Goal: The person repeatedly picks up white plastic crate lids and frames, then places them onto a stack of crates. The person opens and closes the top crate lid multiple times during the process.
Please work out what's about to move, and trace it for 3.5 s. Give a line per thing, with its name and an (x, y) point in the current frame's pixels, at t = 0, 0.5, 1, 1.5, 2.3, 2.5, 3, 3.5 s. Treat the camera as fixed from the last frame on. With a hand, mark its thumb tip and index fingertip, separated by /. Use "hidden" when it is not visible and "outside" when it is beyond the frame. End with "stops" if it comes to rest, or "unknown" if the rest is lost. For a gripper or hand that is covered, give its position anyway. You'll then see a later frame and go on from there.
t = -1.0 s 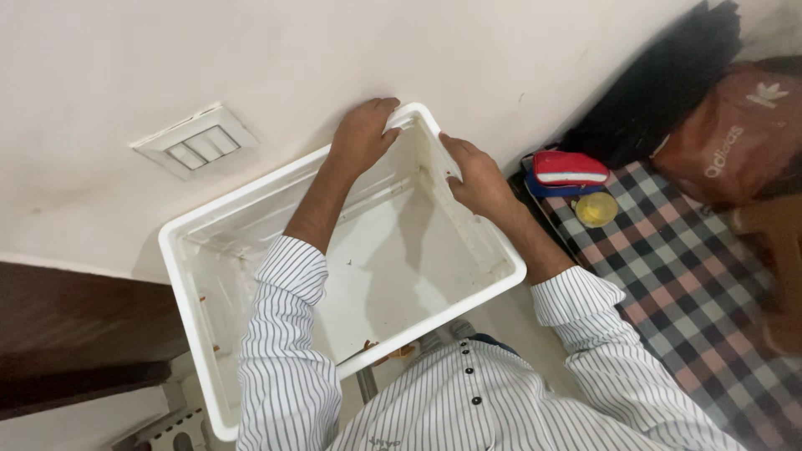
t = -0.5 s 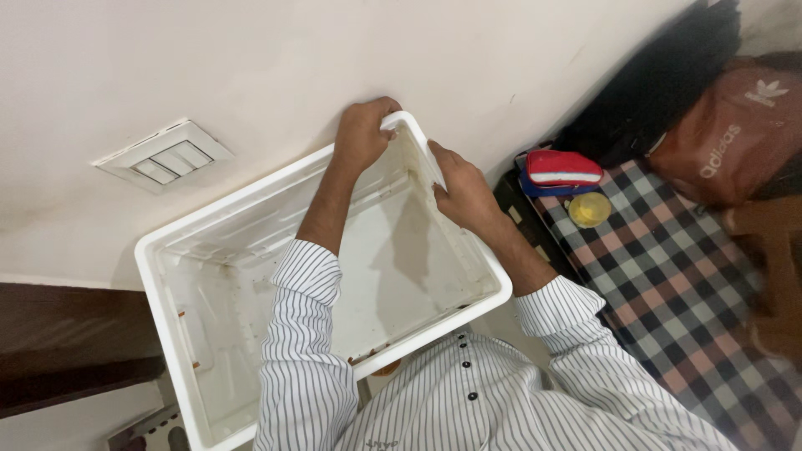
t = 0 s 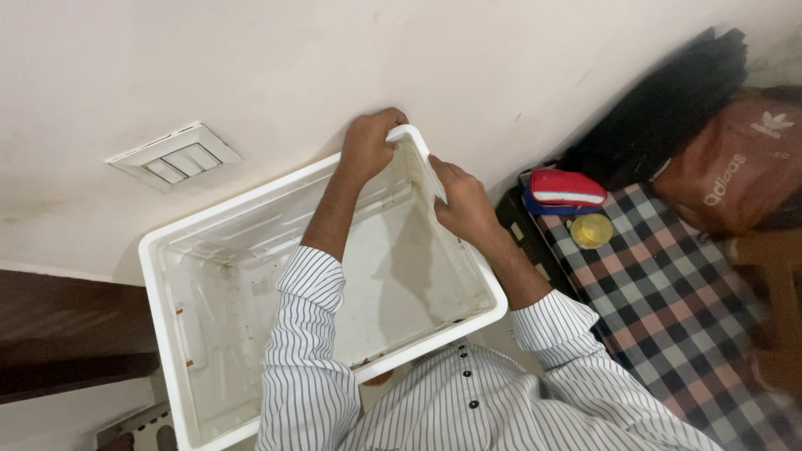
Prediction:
white plastic crate: (323, 286) (330, 291) (320, 301) (327, 292) (315, 311) (311, 317) (293, 339) (277, 365)
left hand: (395, 144)/(402, 124) (390, 158)/(407, 129) (371, 173)/(386, 144) (259, 245)/(261, 197) (207, 332)/(147, 294) (201, 375)/(143, 334) outside/(126, 431) outside
right hand: (441, 201)/(434, 155) (435, 205)/(434, 163) (438, 234)/(434, 188) (455, 278)/(464, 228) (450, 306)/(467, 261) (447, 315)/(468, 273) (448, 363)/(465, 320) (409, 434)/(418, 394)

